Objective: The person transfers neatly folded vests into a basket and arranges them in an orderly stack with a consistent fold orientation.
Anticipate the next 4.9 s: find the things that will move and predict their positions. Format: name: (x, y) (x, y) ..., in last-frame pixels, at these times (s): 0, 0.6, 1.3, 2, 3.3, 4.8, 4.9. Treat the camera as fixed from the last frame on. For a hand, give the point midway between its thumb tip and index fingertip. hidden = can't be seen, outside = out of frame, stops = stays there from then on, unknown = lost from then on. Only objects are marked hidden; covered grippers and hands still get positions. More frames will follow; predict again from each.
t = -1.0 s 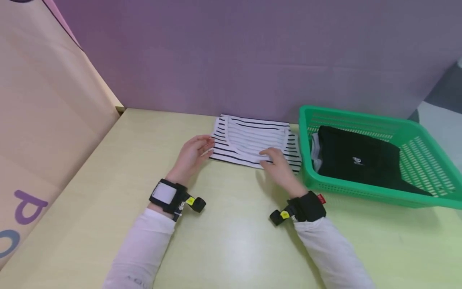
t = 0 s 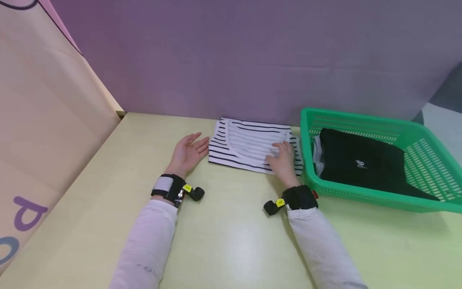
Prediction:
folded white vest with black stripes: (255, 147) (255, 147) (255, 147) (245, 151) (235, 155) stops
left hand: (199, 134) (203, 132) (214, 136) (215, 134) (213, 139) stops
right hand: (271, 151) (273, 149) (274, 150) (277, 149) (260, 151) (263, 153) (263, 153)

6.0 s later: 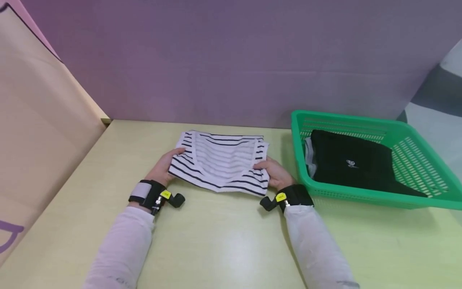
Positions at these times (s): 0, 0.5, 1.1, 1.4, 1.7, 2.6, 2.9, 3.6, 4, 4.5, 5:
folded white vest with black stripes: (220, 162) (216, 168) (216, 173) (216, 173) (216, 171) (213, 167) (210, 165) (206, 159) (207, 159) (208, 158) (211, 157)
left hand: (189, 150) (180, 161) (179, 167) (179, 169) (177, 166) (173, 162) (168, 159) unknown
right hand: (253, 159) (250, 165) (251, 169) (251, 169) (253, 166) (253, 162) (252, 161) (251, 154) (255, 151) (258, 150) (262, 148)

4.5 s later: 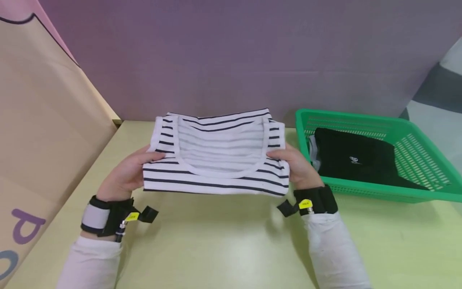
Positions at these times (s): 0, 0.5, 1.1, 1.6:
folded white vest with black stripes: (217, 155) (221, 154) (232, 160) hidden
left hand: (171, 150) (172, 150) (181, 156) unknown
right hand: (265, 147) (269, 146) (281, 153) unknown

